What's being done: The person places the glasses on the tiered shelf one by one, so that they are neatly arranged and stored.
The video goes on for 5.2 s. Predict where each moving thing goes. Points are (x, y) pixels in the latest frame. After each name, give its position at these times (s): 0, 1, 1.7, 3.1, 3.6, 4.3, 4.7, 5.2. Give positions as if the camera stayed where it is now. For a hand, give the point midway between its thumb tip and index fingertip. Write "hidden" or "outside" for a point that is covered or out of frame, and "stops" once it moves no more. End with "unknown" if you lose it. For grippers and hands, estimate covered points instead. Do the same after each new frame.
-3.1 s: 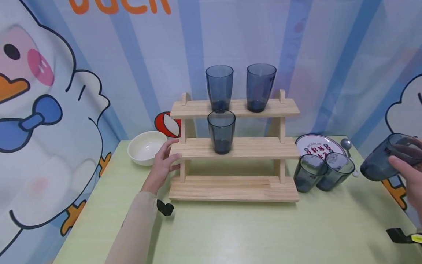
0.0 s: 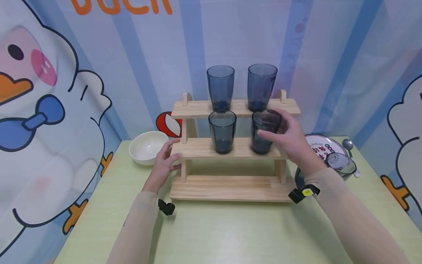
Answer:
smoky blue glass tumbler: (340, 168) (340, 168) (340, 168) (340, 168) (338, 172) (339, 172) (347, 172) (363, 167)
right hand: (259, 121) (258, 120) (280, 126) (325, 157) (324, 161) (326, 161) (336, 160) (353, 156)

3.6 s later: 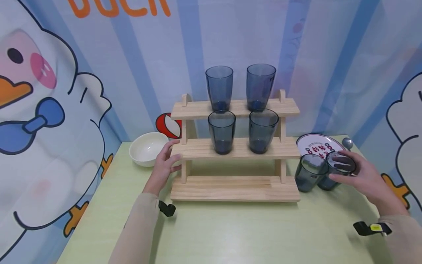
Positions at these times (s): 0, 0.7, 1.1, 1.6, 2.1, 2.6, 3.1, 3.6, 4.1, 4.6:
smoky blue glass tumbler: (337, 171) (339, 171) (347, 171) (363, 166) (359, 162) (329, 163) (295, 166) (263, 170) (243, 173) (231, 172)
right hand: (323, 160) (326, 160) (336, 159) (352, 155) (349, 151) (319, 152) (286, 156) (257, 161) (237, 165) (226, 164)

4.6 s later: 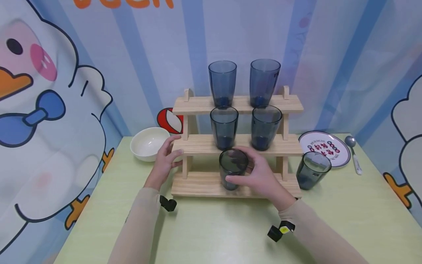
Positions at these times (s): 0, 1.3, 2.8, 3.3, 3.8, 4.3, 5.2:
right hand: (228, 160) (222, 163) (291, 164) (310, 155) (309, 155) (303, 160) (306, 161)

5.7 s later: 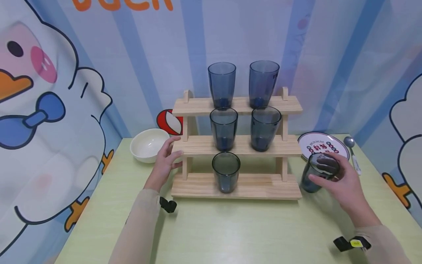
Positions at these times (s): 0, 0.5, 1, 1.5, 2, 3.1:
smoky blue glass tumbler: (319, 172) (322, 170) (311, 169) (293, 170) (275, 172) (267, 172)
right hand: (310, 161) (312, 159) (300, 159) (283, 159) (268, 161) (259, 163)

